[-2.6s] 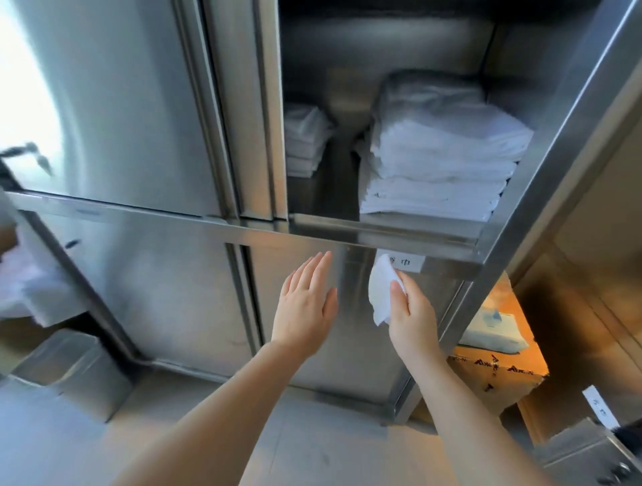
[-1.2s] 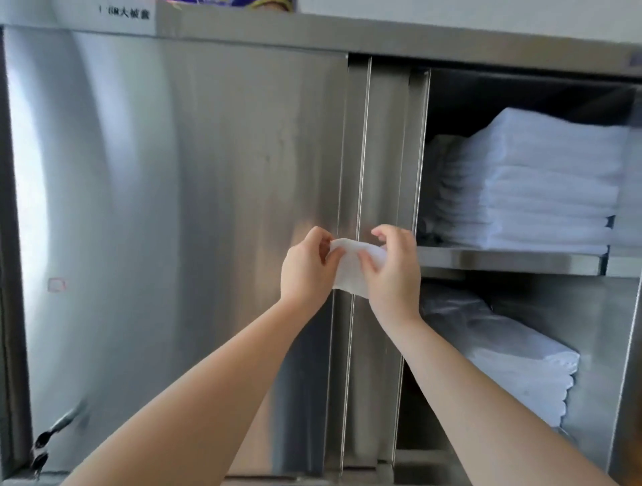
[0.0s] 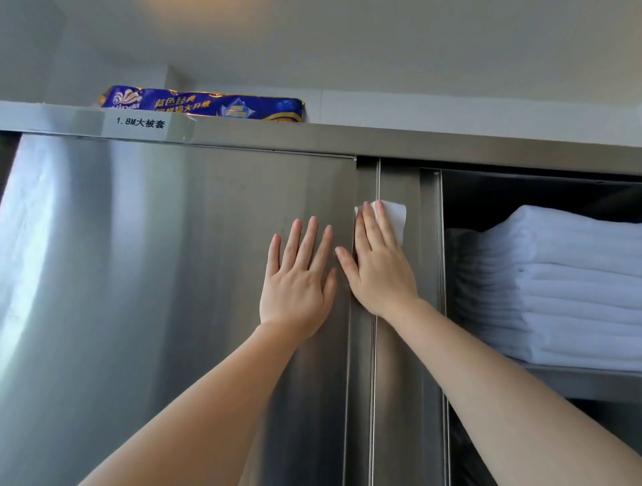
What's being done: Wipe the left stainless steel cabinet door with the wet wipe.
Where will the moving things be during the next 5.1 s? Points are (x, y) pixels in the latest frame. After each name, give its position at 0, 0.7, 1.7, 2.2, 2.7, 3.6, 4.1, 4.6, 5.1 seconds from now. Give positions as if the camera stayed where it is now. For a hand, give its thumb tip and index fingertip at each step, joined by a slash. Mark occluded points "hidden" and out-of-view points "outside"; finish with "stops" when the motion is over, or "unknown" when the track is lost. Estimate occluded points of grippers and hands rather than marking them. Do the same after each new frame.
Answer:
white wet wipe: (385, 222) (387, 197) (384, 203) (385, 310) (379, 415) (382, 382) (383, 404) (382, 452) (384, 472)
left hand: (332, 265)/(325, 228) (332, 268)/(325, 229) (332, 269)/(325, 228) (320, 318)/(320, 279) (330, 409)/(329, 364) (330, 408)/(328, 363) (328, 408)/(328, 363) (327, 407)/(328, 362) outside/(328, 446)
right hand: (340, 245)/(363, 211) (349, 220)/(364, 186) (343, 223)/(361, 192) (352, 336)/(360, 298) (354, 463)/(353, 409) (354, 423)/(357, 375) (355, 451)/(358, 399) outside/(354, 445) outside/(354, 469)

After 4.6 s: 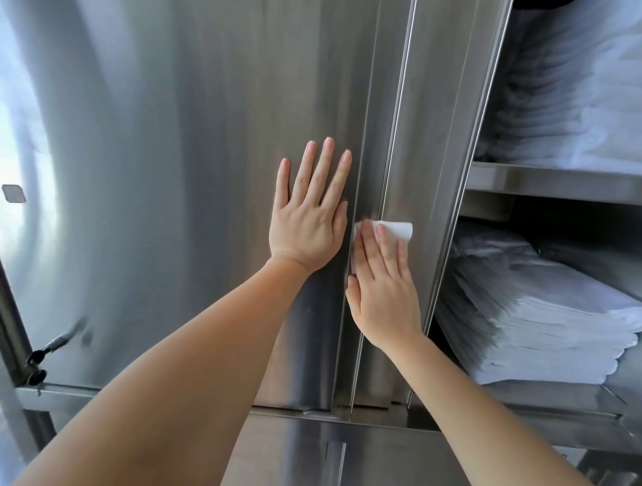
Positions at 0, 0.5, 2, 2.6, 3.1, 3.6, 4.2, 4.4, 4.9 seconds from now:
white wet wipe: (387, 238) (387, 251) (363, 380) (365, 348) (377, 265) (441, 116) (460, 29) outside outside
left hand: (338, 197)/(340, 152) (327, 266)/(337, 228) (325, 298)/(329, 262) (327, 298)/(330, 262) (328, 299)/(330, 259) (380, 153)/(381, 94) (425, 30)/outside (419, 40)/outside (422, 46)/outside
right hand: (355, 272)/(361, 232) (360, 292)/(360, 250) (343, 417)/(346, 377) (352, 382)/(348, 343) (384, 291)/(368, 257) (418, 147)/(430, 94) (418, 80)/(444, 14) outside outside

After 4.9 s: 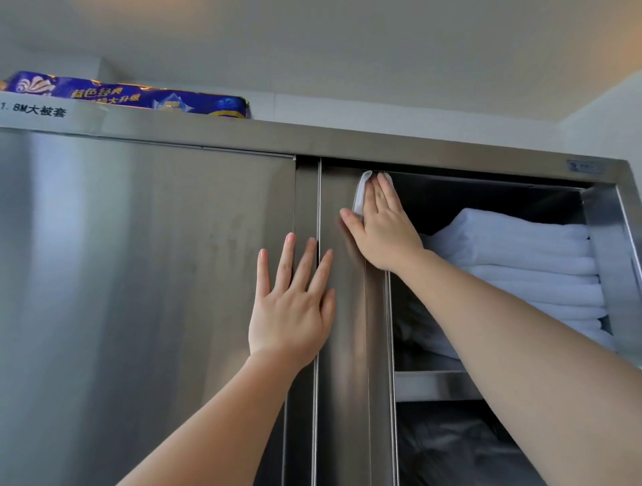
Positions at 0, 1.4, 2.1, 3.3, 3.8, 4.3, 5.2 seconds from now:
white wet wipe: (367, 191) (378, 267) (380, 279) outside outside outside outside
left hand: (329, 288)/(324, 251) (329, 296)/(321, 259) (329, 293)/(322, 258) outside/(347, 462) outside/(333, 469) stops
right hand: (346, 210)/(373, 182) (345, 301)/(372, 254) (348, 316)/(374, 266) outside outside outside outside

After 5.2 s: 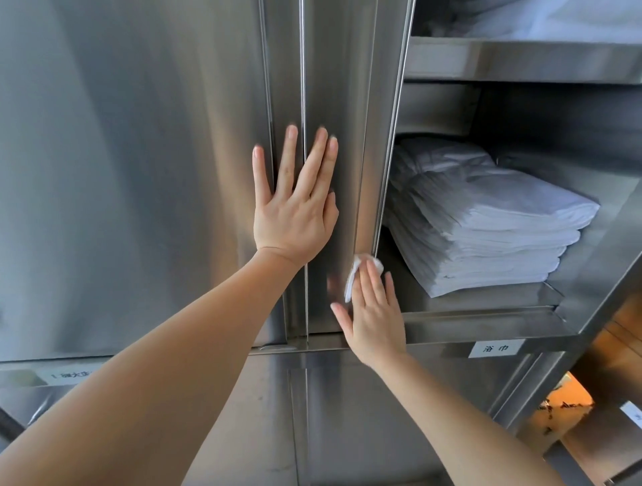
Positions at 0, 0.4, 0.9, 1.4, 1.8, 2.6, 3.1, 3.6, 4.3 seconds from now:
white wet wipe: (362, 273) (364, 276) (371, 221) (374, 197) (382, 134) outside outside outside (388, 81)
right hand: (336, 296)/(360, 268) (336, 302)/(359, 271) (340, 253)/(367, 215) (356, 228)/(365, 198) (387, 153)/(391, 119) outside outside outside (396, 91)/(391, 76)

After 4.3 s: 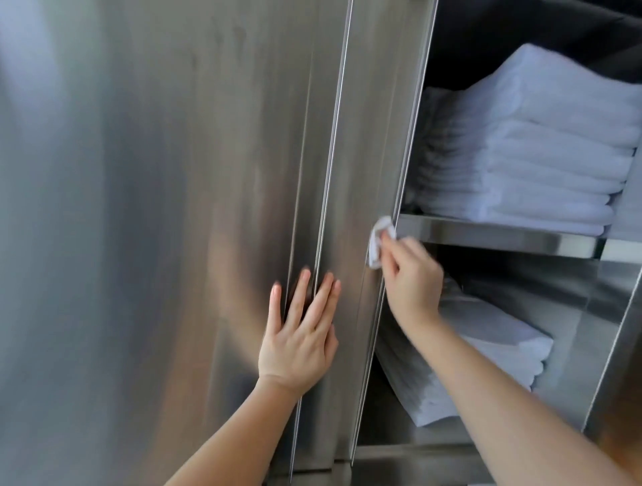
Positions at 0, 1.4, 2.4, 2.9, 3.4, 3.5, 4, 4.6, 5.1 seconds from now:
white wet wipe: (381, 240) (357, 372) (347, 414) (344, 430) outside outside outside outside outside
left hand: (326, 321)/(330, 278) (328, 320)/(332, 279) (302, 406)/(315, 365) (300, 424)/(311, 384) outside/(244, 461) outside/(231, 485) outside outside outside
right hand: (388, 249)/(384, 238) (361, 380)/(361, 359) (353, 424)/(348, 422) (353, 442)/(346, 443) outside outside outside outside outside

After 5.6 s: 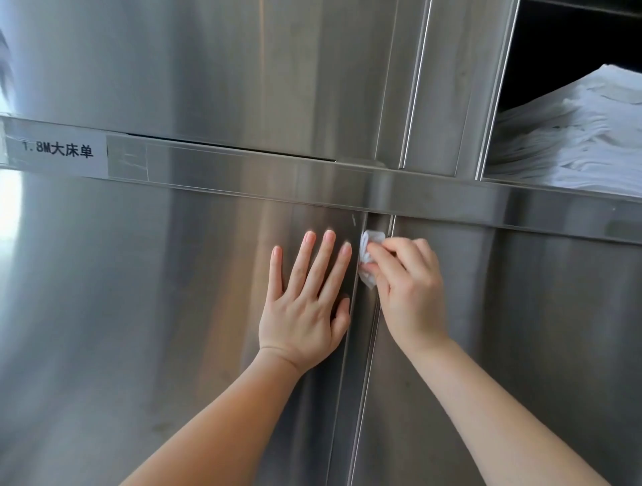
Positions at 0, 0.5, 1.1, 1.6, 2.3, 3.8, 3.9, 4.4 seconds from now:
white wet wipe: (371, 253) (369, 241) (369, 266) (363, 307) (372, 240) (371, 296) (371, 295) (350, 425)
right hand: (375, 256)/(375, 243) (379, 237)/(377, 225) (374, 273)/(370, 262) (372, 312)/(365, 298) (386, 237)/(372, 229) (378, 297)/(379, 285) (381, 292)/(379, 282) (368, 419)/(354, 411)

